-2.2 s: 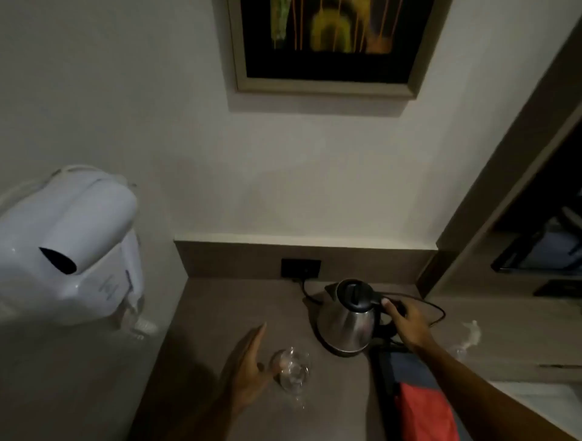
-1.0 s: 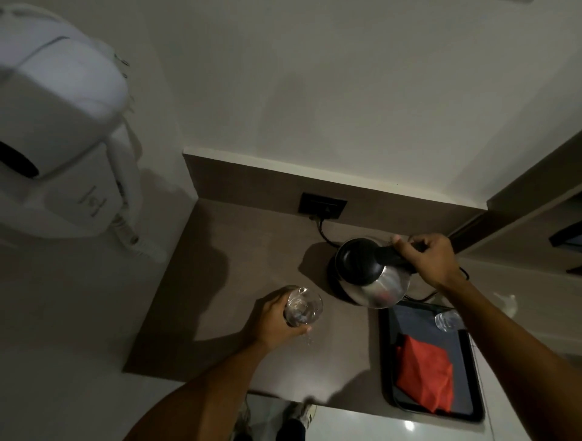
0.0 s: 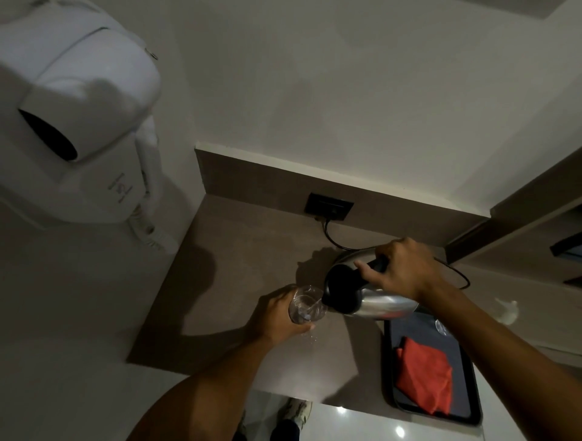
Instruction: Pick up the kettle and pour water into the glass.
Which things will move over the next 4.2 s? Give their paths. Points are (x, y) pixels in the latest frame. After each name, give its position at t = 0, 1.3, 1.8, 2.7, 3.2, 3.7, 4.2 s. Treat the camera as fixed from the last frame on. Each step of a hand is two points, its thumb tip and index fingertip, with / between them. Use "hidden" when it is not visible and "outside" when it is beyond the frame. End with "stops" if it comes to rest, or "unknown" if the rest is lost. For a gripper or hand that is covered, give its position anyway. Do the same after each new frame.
right hand: (357, 260)/(386, 272) (346, 252)/(385, 264) (343, 250)/(383, 262) (338, 248)/(376, 259) (335, 247)/(372, 258) (332, 254)/(369, 265) (368, 254)/(390, 278)

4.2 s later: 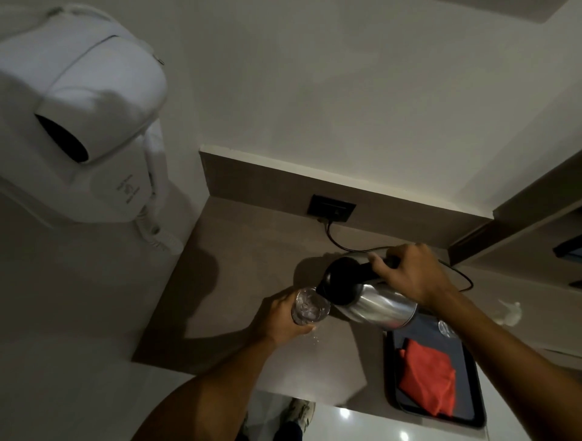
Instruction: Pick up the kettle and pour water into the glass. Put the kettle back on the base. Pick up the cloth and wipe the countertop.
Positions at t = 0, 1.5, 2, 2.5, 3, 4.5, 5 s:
steel electric kettle with black handle: (369, 291) (380, 269) stops
clear drinking glass: (310, 307) (311, 305) (310, 306) (306, 301) (258, 262) (244, 260) (244, 260)
red cloth: (428, 377) (428, 377) (428, 377) (427, 367) (423, 366) (300, 347) (328, 319)
left hand: (316, 327)/(305, 290) (316, 331)/(308, 290) (316, 332)/(307, 293) (315, 323)/(309, 289) (268, 281)/(253, 258) (235, 307)/(225, 295) (233, 313)/(225, 295)
right hand: (370, 255)/(392, 279) (435, 258)/(428, 274) (441, 255)/(425, 266) (407, 357)/(431, 342) (403, 372)/(425, 355) (287, 366)/(286, 339) (314, 322)/(320, 305)

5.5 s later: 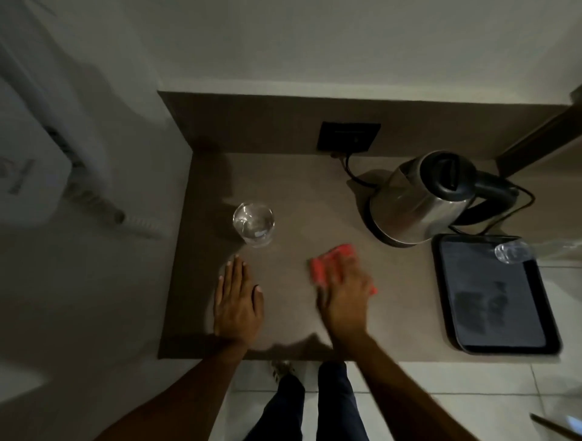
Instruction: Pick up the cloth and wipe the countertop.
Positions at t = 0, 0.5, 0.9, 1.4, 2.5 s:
clear drinking glass: (254, 224) (254, 224) (254, 224) (254, 224) (297, 255)
red cloth: (341, 271) (317, 241) (383, 306) (375, 337) (519, 318)
left hand: (257, 287)/(243, 267) (255, 286)/(243, 266) (255, 285)/(243, 266) (265, 284)/(243, 265) (320, 274)/(294, 251)
right hand: (321, 283)/(330, 260) (298, 247)/(306, 228) (367, 323)/(366, 300) (366, 355)/(349, 334) (481, 309)/(494, 289)

